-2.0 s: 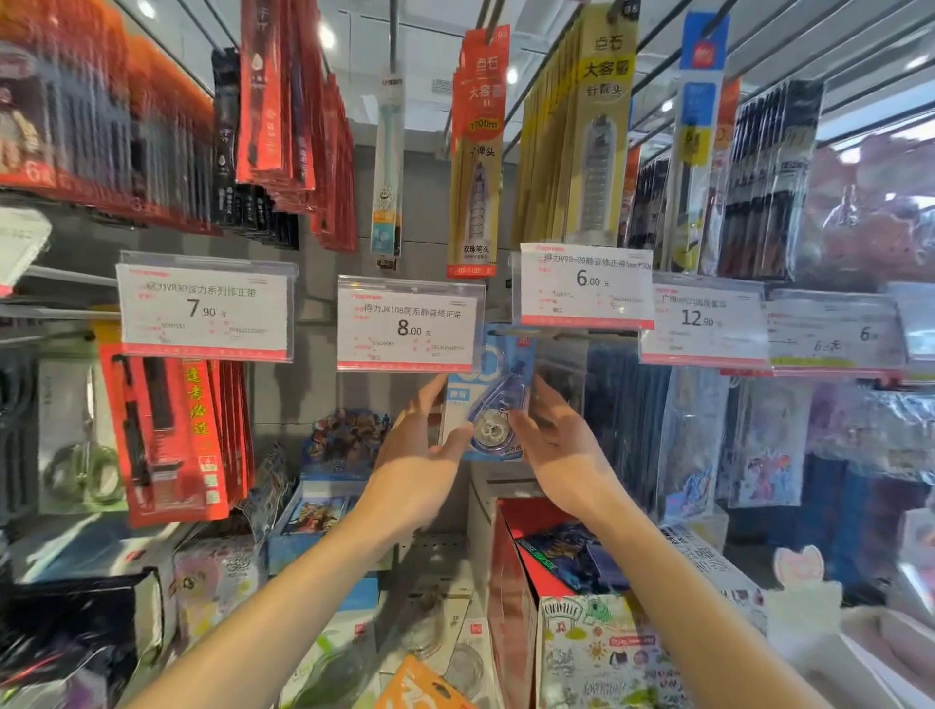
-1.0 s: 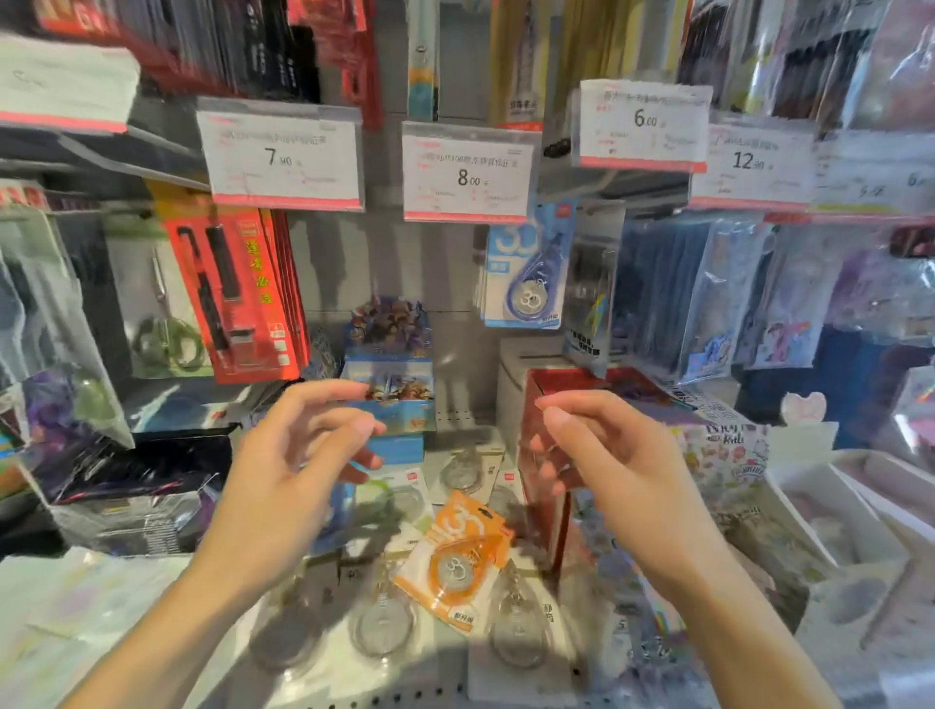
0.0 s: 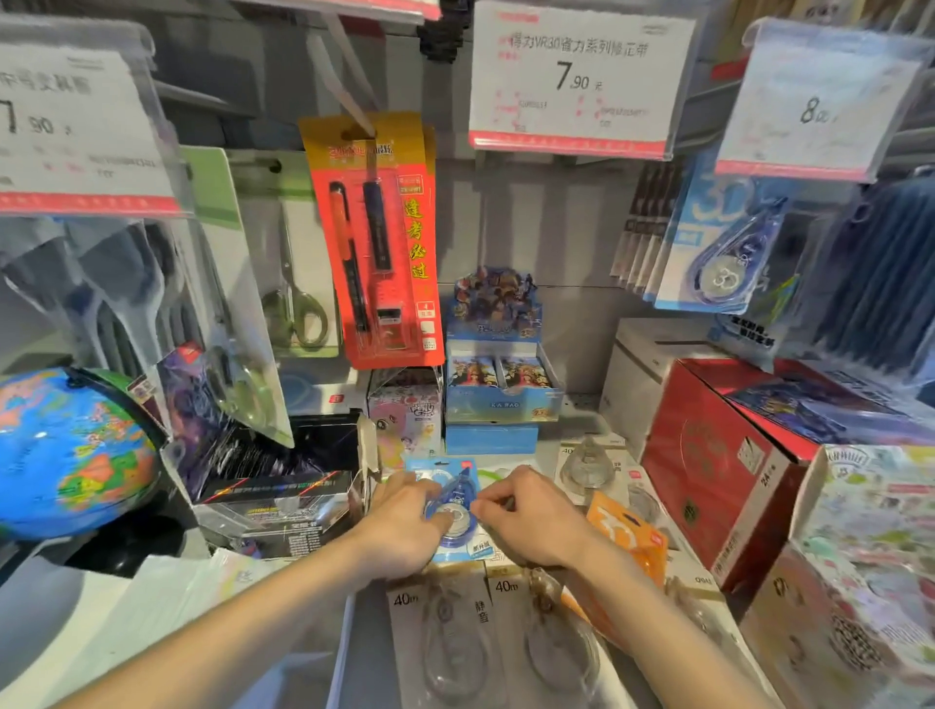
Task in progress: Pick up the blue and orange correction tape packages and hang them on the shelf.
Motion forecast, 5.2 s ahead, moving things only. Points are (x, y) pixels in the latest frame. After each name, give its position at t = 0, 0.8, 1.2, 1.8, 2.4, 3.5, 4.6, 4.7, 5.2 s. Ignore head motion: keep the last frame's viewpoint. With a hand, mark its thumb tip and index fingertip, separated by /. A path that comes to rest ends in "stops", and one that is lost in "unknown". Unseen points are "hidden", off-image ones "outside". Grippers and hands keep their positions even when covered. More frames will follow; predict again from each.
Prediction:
blue correction tape package: (450, 507) (496, 468) (523, 494) (496, 508) (481, 515) (742, 363) outside outside outside
orange correction tape package: (621, 556) (621, 556) (613, 577) (575, 562) (563, 557) (781, 380) outside outside outside
left hand: (447, 511)/(446, 504) (488, 483)/(463, 423) (522, 503)/(508, 454) (494, 522)/(493, 483) (475, 526)/(471, 480) (674, 388)/(656, 312) outside outside outside
right hand: (475, 500)/(502, 531) (531, 470)/(535, 432) (615, 548)/(645, 556) (581, 584)/(606, 530) (547, 576)/(588, 550) (818, 400)/(823, 358) outside outside outside

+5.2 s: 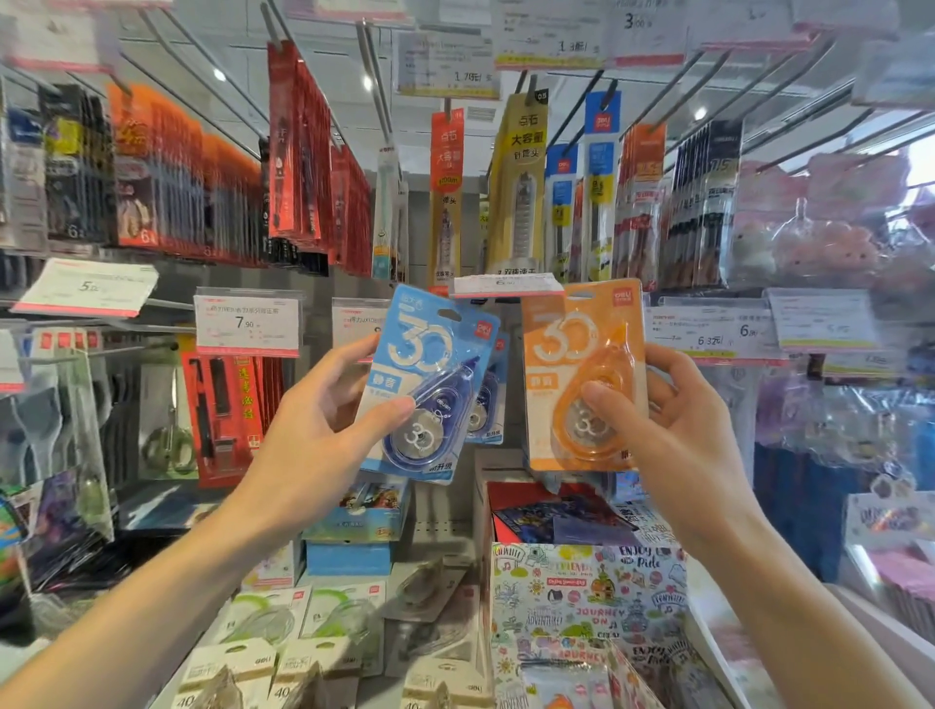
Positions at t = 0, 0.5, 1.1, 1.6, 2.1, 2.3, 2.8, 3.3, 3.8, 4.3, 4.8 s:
blue correction tape package: (425, 384) (472, 395) (485, 401) (487, 393) (467, 377) (467, 377) (467, 377) (467, 377) (467, 377) hidden hidden
orange correction tape package: (584, 376) (592, 380) (590, 379) (583, 407) (551, 457) (538, 463) (513, 441) (496, 402) (497, 405) (478, 397) (474, 393)
left hand: (408, 404)/(393, 337) (447, 415)/(436, 360) (459, 419)/(445, 373) (478, 397)/(454, 377) (418, 436)/(414, 420) (422, 374)/(412, 344) (456, 306)/(454, 286) (449, 308)/(451, 292) (432, 433)/(441, 408) (448, 406)/(432, 359) (445, 408)/(438, 365)
right hand: (589, 384)/(620, 343) (601, 389)/(625, 348) (599, 387)/(621, 346) (598, 424)/(615, 372) (565, 480)/(575, 428) (552, 481)/(563, 432) (522, 459)/(535, 410) (503, 414)/(520, 377) (499, 407)/(545, 353) (486, 398)/(515, 357) (483, 398)/(507, 366)

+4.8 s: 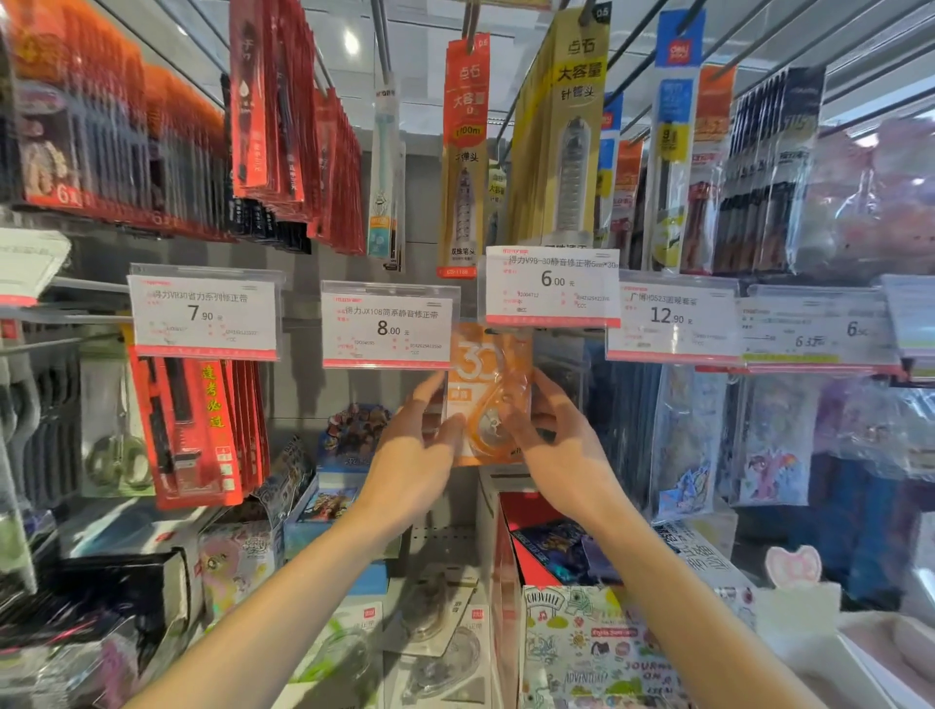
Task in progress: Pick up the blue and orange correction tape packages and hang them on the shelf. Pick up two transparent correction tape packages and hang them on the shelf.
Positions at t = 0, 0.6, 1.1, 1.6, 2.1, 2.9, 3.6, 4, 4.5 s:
orange correction tape package: (489, 395) (498, 377) stops
transparent 40m correction tape package: outside outside outside outside outside (259, 655) outside (4, 706) (54, 700)
left hand: (457, 415)/(448, 362) (388, 511)/(391, 489) (101, 675)/(138, 624) outside outside/(296, 665) (255, 665)/(277, 602) (74, 694)/(116, 605) (70, 692)/(105, 610) (94, 694)/(117, 622)
right hand: (505, 404)/(530, 363) (556, 517)/(544, 505) (389, 658)/(381, 642) outside outside (330, 628)/(343, 593) outside outside outside/(279, 708)

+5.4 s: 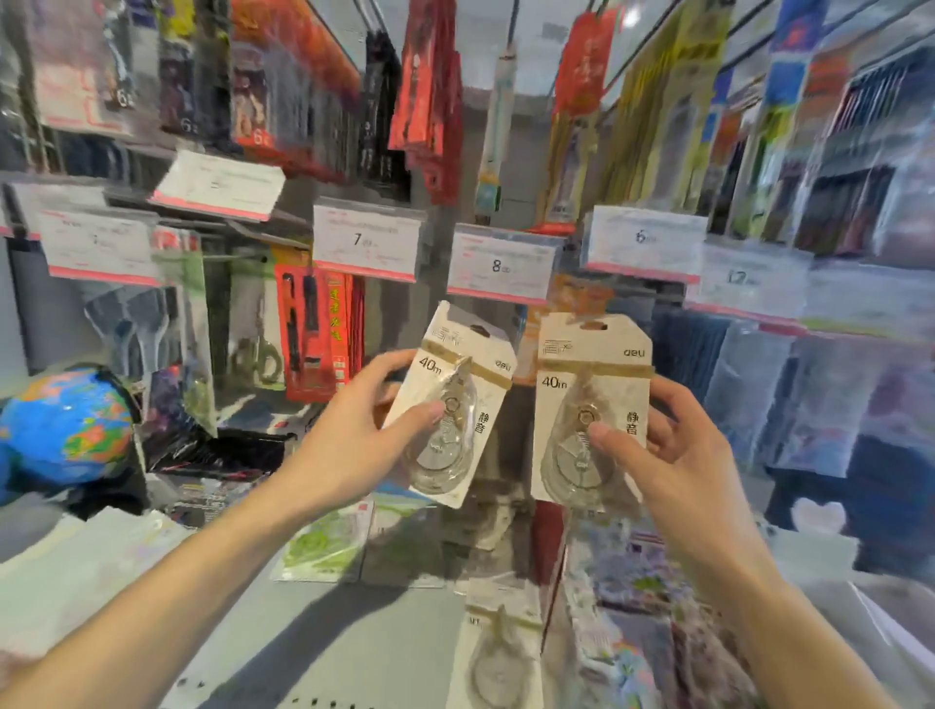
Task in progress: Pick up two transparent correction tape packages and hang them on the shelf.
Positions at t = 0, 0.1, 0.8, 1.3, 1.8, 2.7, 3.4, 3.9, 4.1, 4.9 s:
transparent 40m correction tape package: (450, 405) (458, 396) (430, 319) (408, 314) (391, 330) (426, 383) (542, 411) (535, 376) (515, 353) (489, 358)
transparent 40m correction tape package: (590, 414) (598, 407) (556, 365) (510, 343) (491, 350) hidden (488, 332) (488, 332) hidden hidden
8.00 price tag: (500, 266) (500, 266) (516, 225) (516, 232) (503, 266) (503, 266) (503, 266) (514, 243) (515, 236) (505, 268)
left hand: (438, 404)/(432, 354) (445, 391)/(439, 340) (412, 326)/(402, 259) (390, 327)/(384, 262) (379, 349)/(367, 293) (406, 393)/(395, 353) (458, 338)/(454, 296) (477, 255)/(469, 237) (479, 238)/(476, 227) (432, 295)/(439, 273)
right hand: (595, 423)/(619, 379) (601, 420)/(622, 371) (556, 373)/(569, 337) (511, 345)/(538, 315) (508, 359)/(537, 304) (497, 382)/(491, 393) (554, 427)/(560, 398) (545, 403)/(552, 368) (528, 374)/(537, 352) (501, 365)/(538, 304)

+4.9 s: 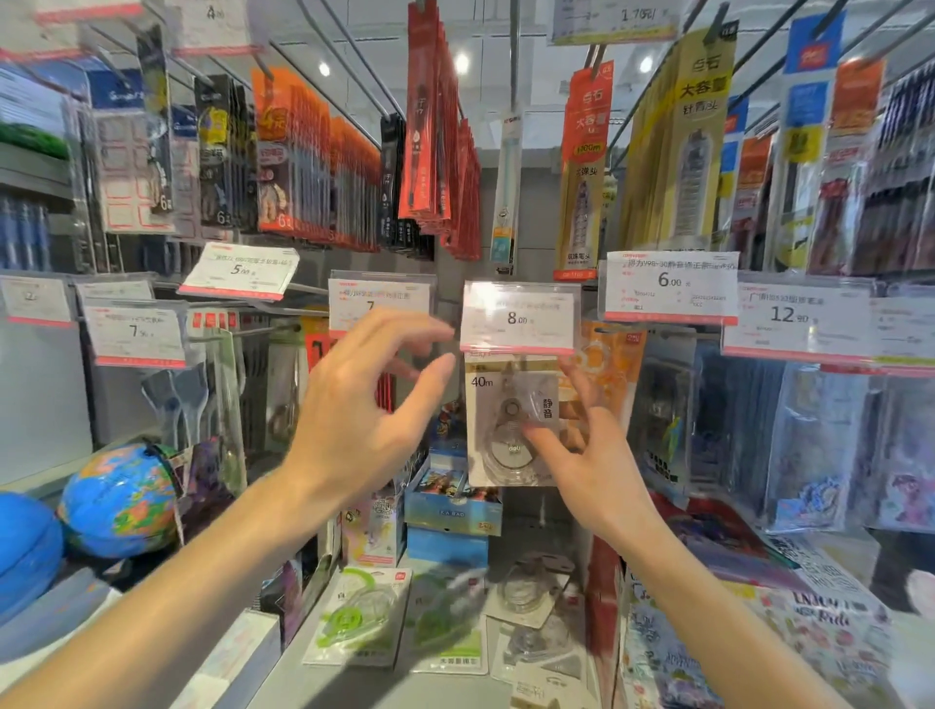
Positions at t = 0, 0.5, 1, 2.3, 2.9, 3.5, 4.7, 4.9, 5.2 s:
transparent 40m correction tape package: (514, 417) (506, 399) (512, 389) (523, 386) stops
transparent 40m correction tape package: (552, 691) (552, 691) (552, 691) (552, 691) outside (447, 597) (405, 547) (400, 544) (395, 531)
transparent 40m correction tape package: (524, 591) (524, 591) (524, 591) (524, 591) (524, 591) hidden (519, 568) (520, 573) (512, 576)
left hand: (442, 360)/(449, 336) (483, 397)/(467, 343) (486, 395)/(473, 350) (429, 655)/(436, 641) (513, 676)/(517, 628) (438, 553)/(445, 530) (397, 557)/(404, 524) (394, 554)/(401, 522) (389, 541)/(396, 500)
right hand: (529, 424)/(563, 355) (523, 420)/(545, 361) (517, 403)/(537, 361) (513, 688)/(522, 667) outside/(541, 669) (468, 623)/(482, 590) (505, 572)/(553, 544) (507, 579)/(538, 553) (505, 594)/(533, 551)

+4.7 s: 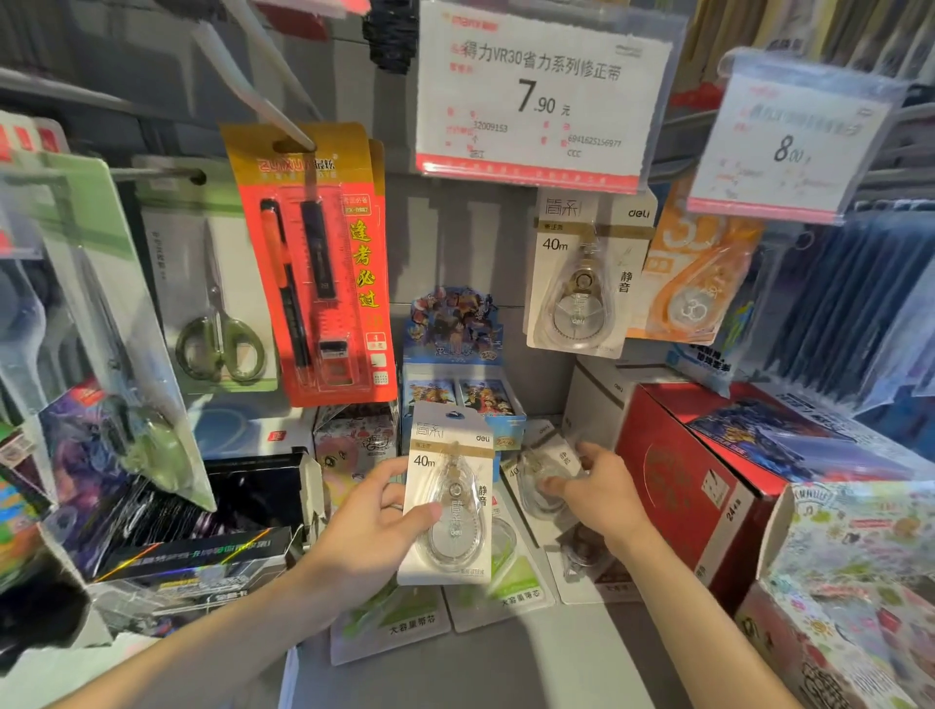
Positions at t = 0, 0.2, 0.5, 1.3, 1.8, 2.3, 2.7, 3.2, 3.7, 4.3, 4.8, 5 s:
transparent 40m correction tape package: (449, 494) (451, 496) (466, 490) (768, 415) outside outside outside outside (845, 309) (843, 392) outside outside
transparent 40m correction tape package: (544, 478) (564, 489) (602, 509) (868, 385) outside (831, 324) (742, 295) (693, 313) (624, 302) (688, 299) (781, 296) (781, 296)
8.00 price tag: (789, 148) (789, 148) (789, 148) (789, 148) (789, 148) (816, 52) (736, 75) (695, 162) (695, 162) (695, 162) (691, 162) (725, 135)
left hand: (436, 507)/(424, 461) (436, 506)/(431, 463) (444, 498)/(445, 444) (636, 435)/(630, 350) (751, 416)/(758, 292) (774, 317)/(858, 152) (764, 318)/(773, 159) (709, 351)/(686, 214) (645, 352)/(624, 229) (740, 402)/(717, 332) (690, 228)/(754, 86) (801, 133)/(775, 67)
right hand: (539, 487)/(575, 447) (557, 499)/(585, 465) (610, 531)/(631, 475) (841, 433)/(871, 364) outside (810, 348)/(828, 293) (748, 303)/(743, 264) (708, 310)/(705, 266) (632, 323)/(652, 246) (777, 407)/(750, 351) outside/(894, 316) outside/(908, 318)

